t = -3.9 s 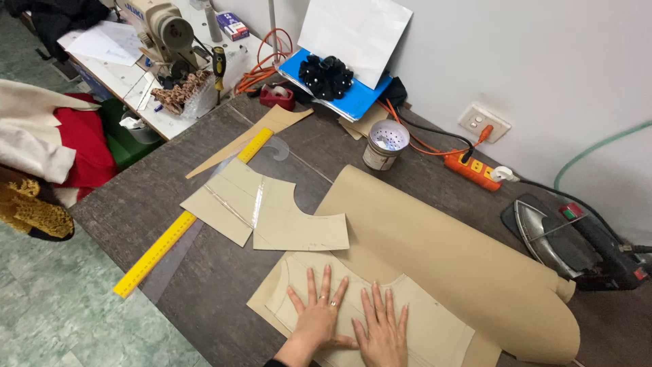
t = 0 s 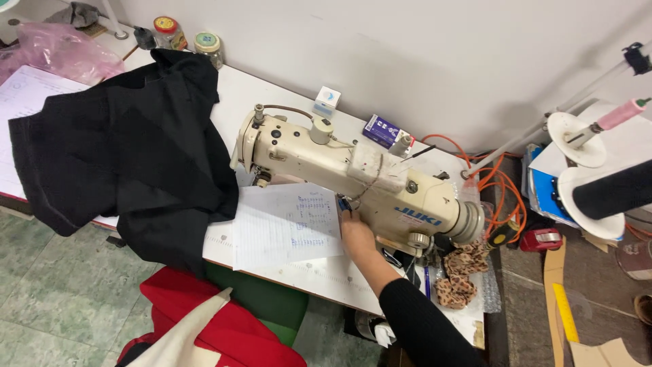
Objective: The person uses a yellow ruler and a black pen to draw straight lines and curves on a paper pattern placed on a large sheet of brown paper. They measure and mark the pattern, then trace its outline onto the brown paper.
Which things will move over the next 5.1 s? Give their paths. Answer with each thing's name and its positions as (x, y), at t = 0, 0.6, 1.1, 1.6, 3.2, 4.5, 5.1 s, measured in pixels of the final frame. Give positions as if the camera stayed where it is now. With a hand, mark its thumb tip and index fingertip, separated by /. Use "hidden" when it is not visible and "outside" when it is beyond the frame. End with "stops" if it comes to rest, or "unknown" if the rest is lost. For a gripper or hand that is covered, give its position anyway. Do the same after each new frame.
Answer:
blue and silver pen: (343, 204) (344, 221) (345, 234) (326, 224) (358, 283) outside outside
white sheet with handwritten notes: (288, 224) (287, 226) (263, 233) (263, 233) (265, 237) (272, 238) (272, 238)
right hand: (349, 226)/(348, 224) (338, 223)/(343, 211) (327, 238)/(325, 227) (326, 235)/(330, 224) (363, 270)/(345, 265) outside outside

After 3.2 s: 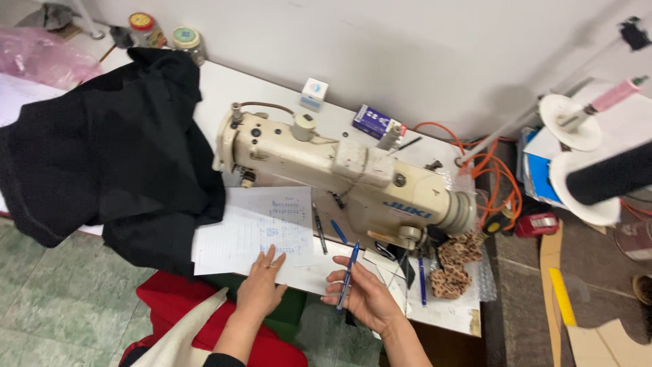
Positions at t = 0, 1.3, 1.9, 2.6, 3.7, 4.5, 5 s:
blue and silver pen: (347, 277) outside outside (467, 347) (381, 351) (335, 346) (366, 254)
left hand: (283, 285)/(283, 254) outside (395, 289)/(394, 274) (377, 267)/(369, 259) (374, 328)/(364, 346) (335, 299)/(324, 313) (331, 248)/(327, 236)
right hand: (352, 265)/(334, 260) outside outside (477, 360)/(461, 336) (403, 359)/(390, 353) (340, 359)/(349, 363) (368, 273)/(374, 261)

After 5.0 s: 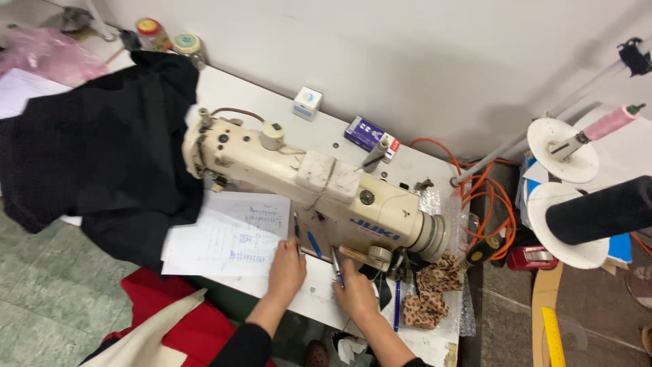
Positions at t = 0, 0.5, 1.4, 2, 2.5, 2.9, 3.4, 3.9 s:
black pen: (296, 230) (300, 252) (309, 298) outside outside outside outside outside
blue and silver pen: (336, 266) (332, 270) (326, 283) (326, 283) hidden hidden hidden hidden
left hand: (300, 256)/(298, 243) (307, 227)/(300, 229) (320, 307)/(314, 293) outside outside outside outside outside
right hand: (335, 285)/(343, 274) (339, 289)/(342, 287) outside outside outside outside outside outside

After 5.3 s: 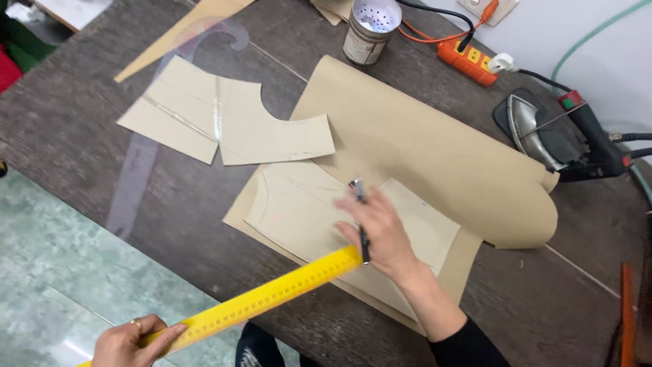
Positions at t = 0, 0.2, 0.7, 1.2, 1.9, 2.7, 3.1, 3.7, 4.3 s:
yellow ruler: (229, 313) (260, 307) (214, 297) (164, 322) (146, 342) stops
black pen: (363, 234) (353, 241) (298, 258) (262, 203) stops
left hand: (177, 325)/(161, 340) (217, 319)/(209, 330) (222, 304)/(212, 280) (192, 285)/(186, 261) (196, 285)/(193, 265) stops
right hand: (336, 224)/(341, 209) (329, 236)/(342, 245) (278, 259)/(273, 243) (245, 208)/(245, 202) (246, 216)/(245, 213) stops

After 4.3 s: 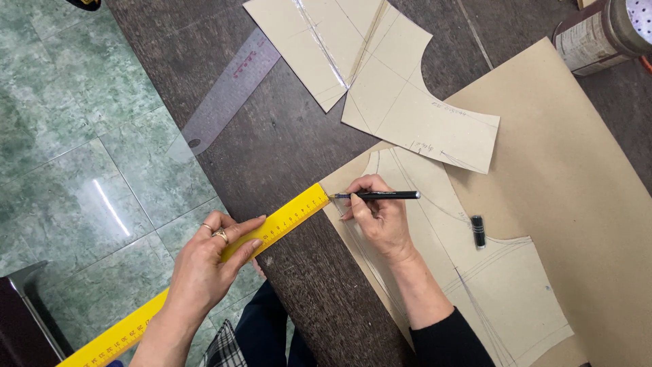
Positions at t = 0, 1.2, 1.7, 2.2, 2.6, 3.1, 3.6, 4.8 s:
yellow ruler: (186, 280) (240, 297) outside outside outside outside stops
black pen: (377, 195) (393, 179) outside outside outside outside outside outside
left hand: (257, 244)/(263, 221) (262, 284)/(268, 255) outside outside outside outside stops
right hand: (354, 198)/(350, 194) (372, 183)/(368, 181) outside outside outside outside stops

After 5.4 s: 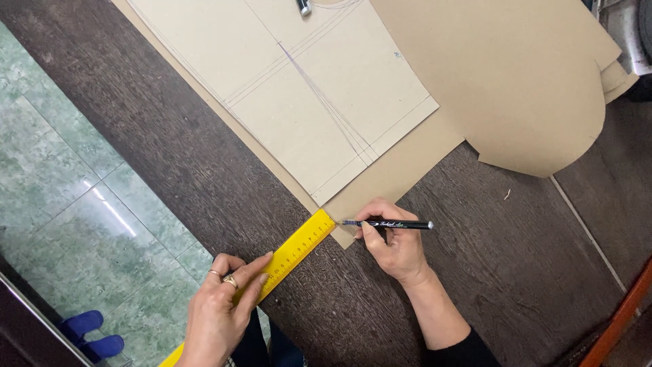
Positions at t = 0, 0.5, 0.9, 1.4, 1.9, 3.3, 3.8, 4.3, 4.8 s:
yellow ruler: (239, 294) (240, 293) (242, 292) (53, 235) (211, 136) (217, 122) (226, 100) (222, 95) (221, 94)
black pen: (388, 223) (388, 223) (395, 224) (374, 226) (372, 167) (353, 294) (366, 280) (348, 264) (348, 266)
bodice pattern piece with drawn dart: (290, 64) (290, 64) (290, 64) (290, 64) (285, 65) (290, 31) stops
left hand: (262, 280)/(269, 257) (262, 279)/(269, 256) (261, 280)/(269, 257) outside (121, 52)/(121, 58) outside outside outside outside
right hand: (364, 222)/(358, 221) (362, 221)/(357, 221) (369, 220)/(364, 223) (338, 219)/(354, 193) (348, 159)/(364, 137) (359, 269)/(371, 271) (375, 251)/(384, 255) (357, 243)/(365, 242) (357, 248)/(363, 246)

